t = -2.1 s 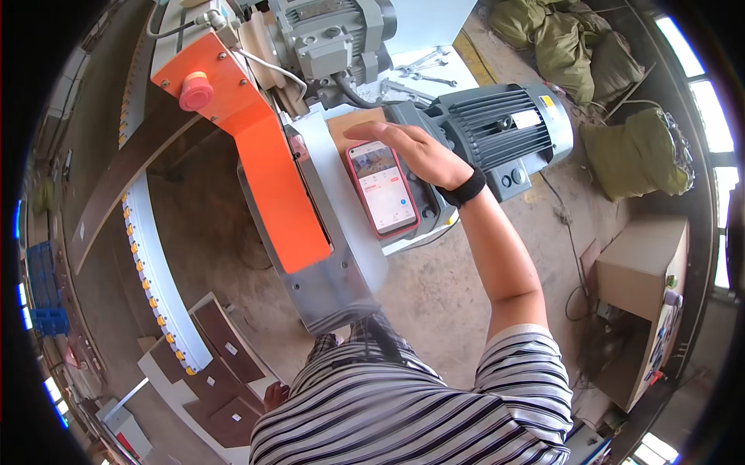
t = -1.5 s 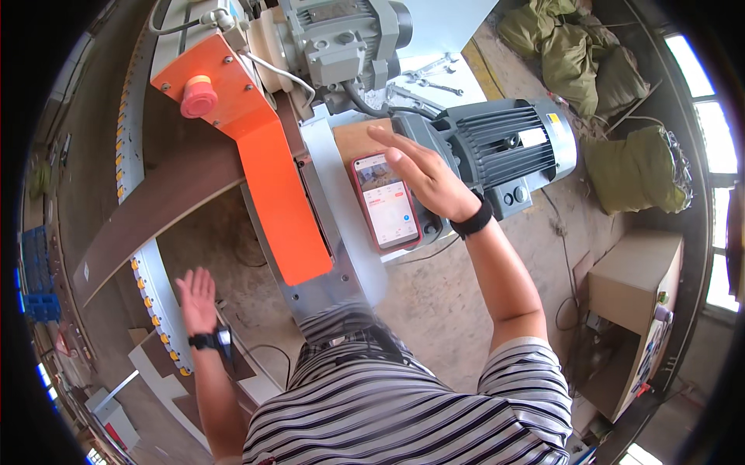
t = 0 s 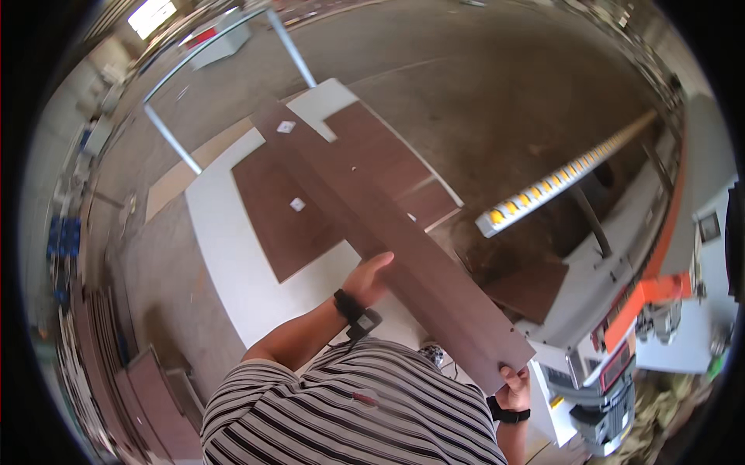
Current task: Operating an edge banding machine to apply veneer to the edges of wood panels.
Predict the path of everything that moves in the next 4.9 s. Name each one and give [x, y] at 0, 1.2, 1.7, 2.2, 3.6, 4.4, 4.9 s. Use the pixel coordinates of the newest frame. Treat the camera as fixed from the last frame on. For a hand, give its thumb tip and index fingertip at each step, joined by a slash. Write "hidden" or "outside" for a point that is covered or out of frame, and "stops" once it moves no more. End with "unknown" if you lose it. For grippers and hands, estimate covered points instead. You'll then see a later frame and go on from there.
long narrow brown wood panel: [372, 227] [202, 280] [216, 243] stops
small brown wood panel with label: hidden hidden [644, 200] [644, 200] [485, 139] [266, 183] [252, 213]
left hand: [388, 259]/[396, 251] [238, 340]/[242, 343] [317, 294]/[318, 287] [331, 277]/[335, 273] [367, 174]/[376, 165] [291, 243]/[293, 235] [279, 261]/[277, 260]
right hand: [509, 367]/[509, 348] [366, 280]/[365, 285] [454, 329]/[450, 325] [577, 257]/[572, 256] [496, 180]/[503, 169] [358, 196]/[356, 202] [388, 224]/[386, 229]

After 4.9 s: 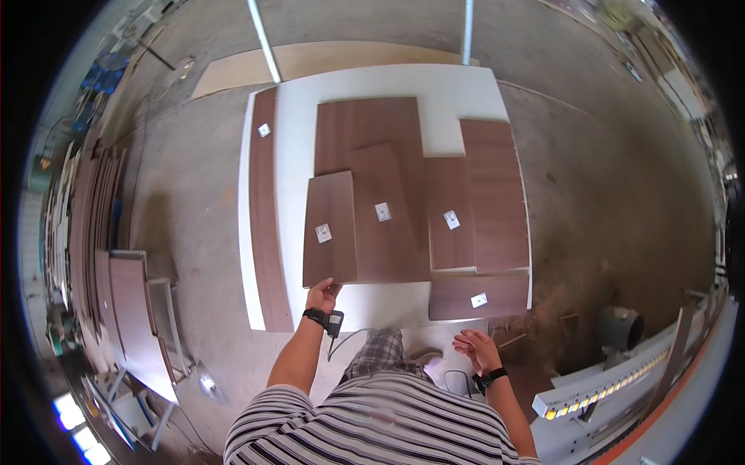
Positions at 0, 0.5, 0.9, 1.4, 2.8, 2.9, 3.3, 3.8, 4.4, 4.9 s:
small brown wood panel with label: [329, 230] [351, 236] stops
large brown wood panel: [675, 355] [675, 355] [675, 355] [675, 355] [583, 413] [577, 416] [567, 438] [558, 411] [521, 318] [503, 240]
left hand: [331, 277]/[329, 273] [346, 251]/[349, 260] [402, 281]/[403, 277] [452, 307]/[453, 303] [596, 360]/[588, 354] [588, 363]/[583, 357] [549, 366]/[546, 362] [503, 354]/[508, 346] [436, 258]/[436, 261] [448, 246]/[441, 239]
right hand: [471, 331]/[465, 331] [461, 375]/[457, 372] [461, 405]/[459, 401] [438, 417]/[438, 413] outside outside outside outside [519, 409]/[534, 389] [503, 328]/[496, 323]

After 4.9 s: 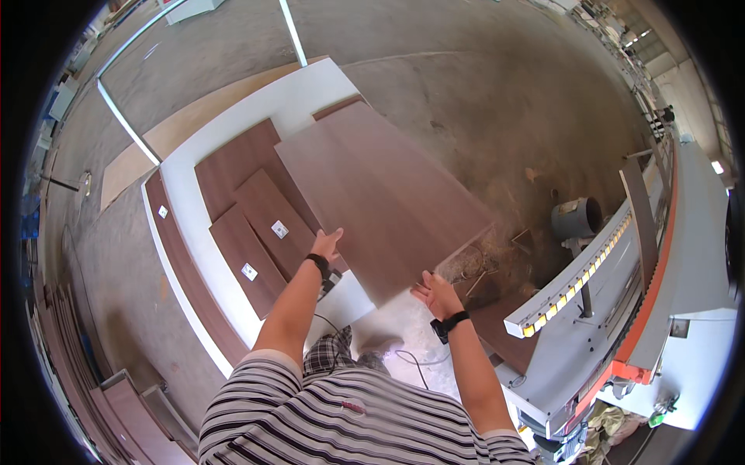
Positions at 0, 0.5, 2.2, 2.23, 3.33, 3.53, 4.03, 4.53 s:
large brown wood panel: [378, 198] [379, 183] stops
large brown wood panel: [640, 215] [640, 215] [640, 215] [640, 215] [542, 360] [535, 361] [532, 358] [551, 357]
left hand: [340, 230]/[333, 228] [333, 307]/[327, 296] [521, 243]/[512, 243] [527, 243]/[517, 243] [450, 225]/[448, 230] [449, 222]/[445, 228] [446, 220]/[443, 228] [456, 271]/[456, 273]
right hand: [428, 274]/[422, 273] [442, 370]/[438, 368] [445, 404]/[441, 401] [444, 406]/[440, 403] [512, 440]/[504, 435] [505, 444]/[497, 438] [502, 446]/[498, 439] [522, 424]/[523, 413]

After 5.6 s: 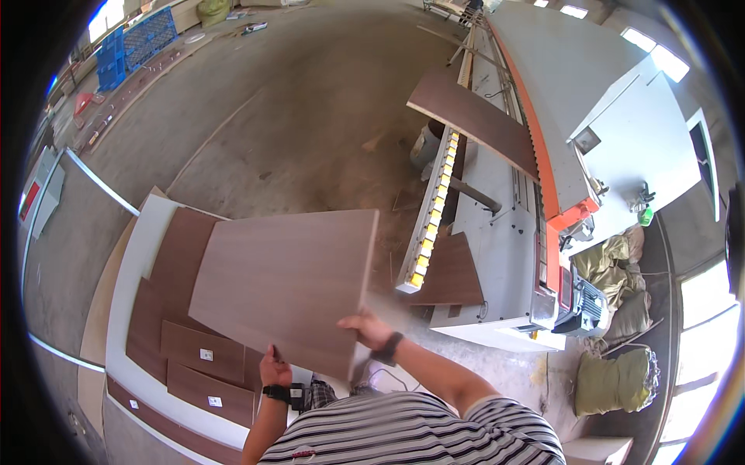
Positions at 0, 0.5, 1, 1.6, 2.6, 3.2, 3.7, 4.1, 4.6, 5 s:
large brown wood panel: [285, 285] [245, 278] [245, 278] [245, 278] [245, 278] [245, 278] [245, 278] [245, 278] hidden hidden
large brown wood panel: [475, 119] [475, 119] [475, 119] [456, 204] [445, 289] [410, 293] [312, 309] [252, 291] [222, 283] [222, 283]
left hand: [270, 343]/[274, 342] [248, 362]/[245, 361] [311, 331]/[312, 331] [379, 204]/[373, 212] [261, 303]/[270, 308] [286, 348]/[285, 355] [268, 354]/[272, 353] [242, 342]/[246, 341] [256, 383]/[246, 379] [272, 365]/[266, 362]
right hand: [343, 319]/[338, 303] [339, 325]/[336, 325] [440, 362]/[435, 362] [477, 366]/[471, 365] [512, 349]/[502, 348] [515, 341]/[506, 310] [405, 338]/[401, 334] [313, 326]/[316, 336] [385, 350]/[382, 354] [421, 352]/[418, 354]

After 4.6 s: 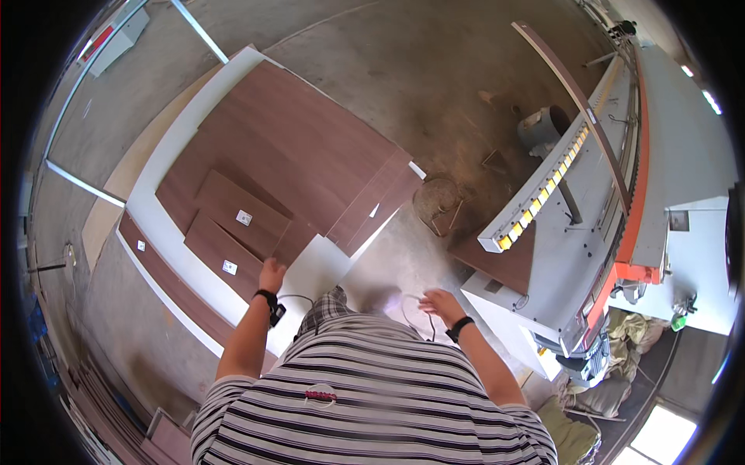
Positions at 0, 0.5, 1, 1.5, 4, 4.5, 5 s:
long narrow brown wood strip: [585, 110] [585, 110] [585, 110] [577, 184] [233, 208] stops
left hand: [285, 263]/[275, 256] [311, 253]/[306, 248] [300, 262]/[302, 264] [300, 290]/[298, 289] [306, 241]/[301, 229] [420, 222]/[420, 210] [470, 210]/[462, 190]
right hand: [429, 290]/[424, 292] [455, 309]/[450, 309] [547, 255]/[540, 253] [584, 246]/[579, 242] [431, 328]/[428, 324] [514, 349]/[510, 347] [601, 345]/[604, 341]

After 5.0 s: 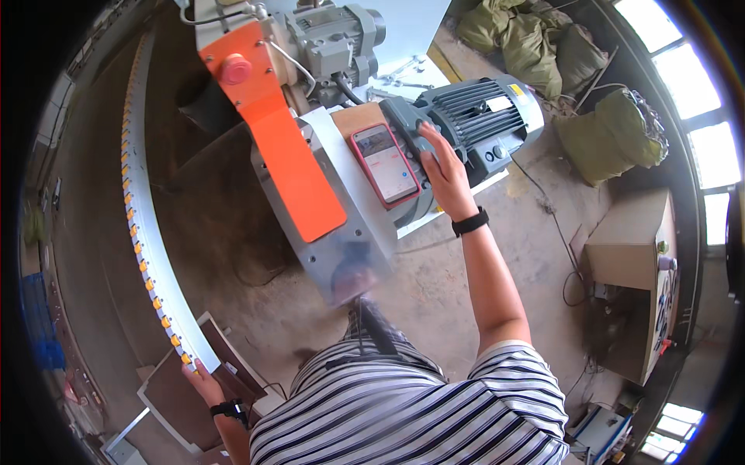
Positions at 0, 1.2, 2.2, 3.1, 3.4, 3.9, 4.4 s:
left hand: [195, 359]/[184, 357] [197, 368]/[184, 369] [197, 367]/[184, 368] [197, 366]/[186, 365] [194, 364]/[188, 362] [149, 337]/[158, 327] [126, 301]/[141, 288]
right hand: [430, 149]/[428, 134] [396, 119]/[389, 104] [395, 120]/[388, 105] [405, 126]/[389, 105] [418, 137]/[397, 112] [358, 279]/[332, 267] [320, 347]/[316, 339]

